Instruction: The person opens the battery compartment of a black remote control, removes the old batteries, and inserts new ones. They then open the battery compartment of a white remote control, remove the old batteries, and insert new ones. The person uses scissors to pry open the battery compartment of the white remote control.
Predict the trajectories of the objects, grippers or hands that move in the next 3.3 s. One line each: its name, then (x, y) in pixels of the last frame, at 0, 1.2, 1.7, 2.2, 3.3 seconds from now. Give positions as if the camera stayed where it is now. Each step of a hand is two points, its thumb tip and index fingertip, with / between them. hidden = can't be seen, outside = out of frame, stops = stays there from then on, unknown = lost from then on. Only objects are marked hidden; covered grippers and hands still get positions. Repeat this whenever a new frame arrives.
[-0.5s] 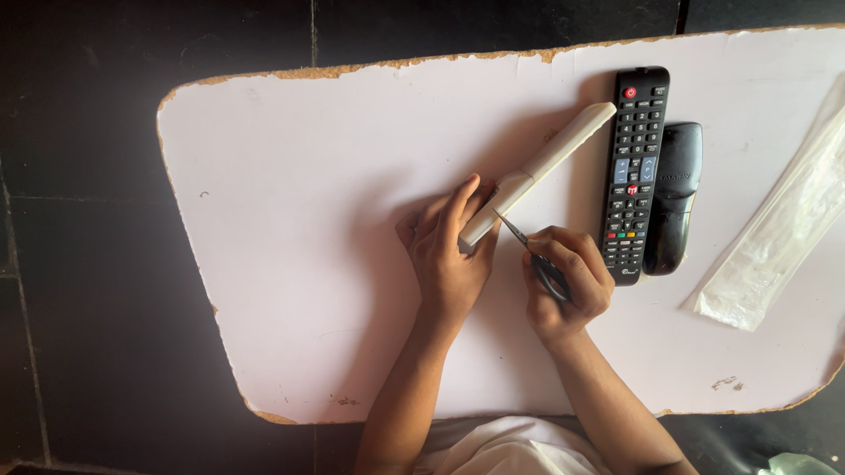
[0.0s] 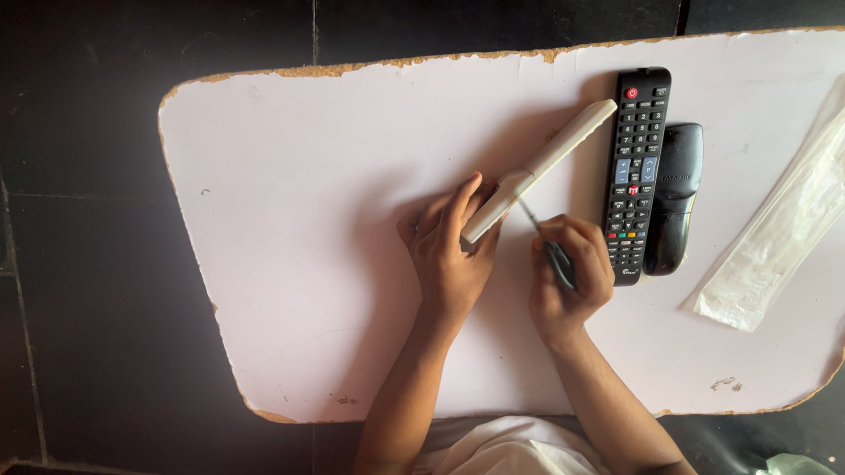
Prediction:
white remote control: (539, 170) (527, 154) stops
small black-handled scissors: (549, 245) (569, 241) (564, 234) (558, 229) (541, 239)
left hand: (499, 211)/(474, 175) (489, 206)/(467, 177) (490, 216)/(466, 176) (529, 242)/(533, 211) (491, 207)/(449, 166)
right hand: (542, 243)/(549, 228) (566, 245)/(588, 233) (591, 240)/(582, 216) (581, 240)/(573, 218) (551, 249)/(557, 232)

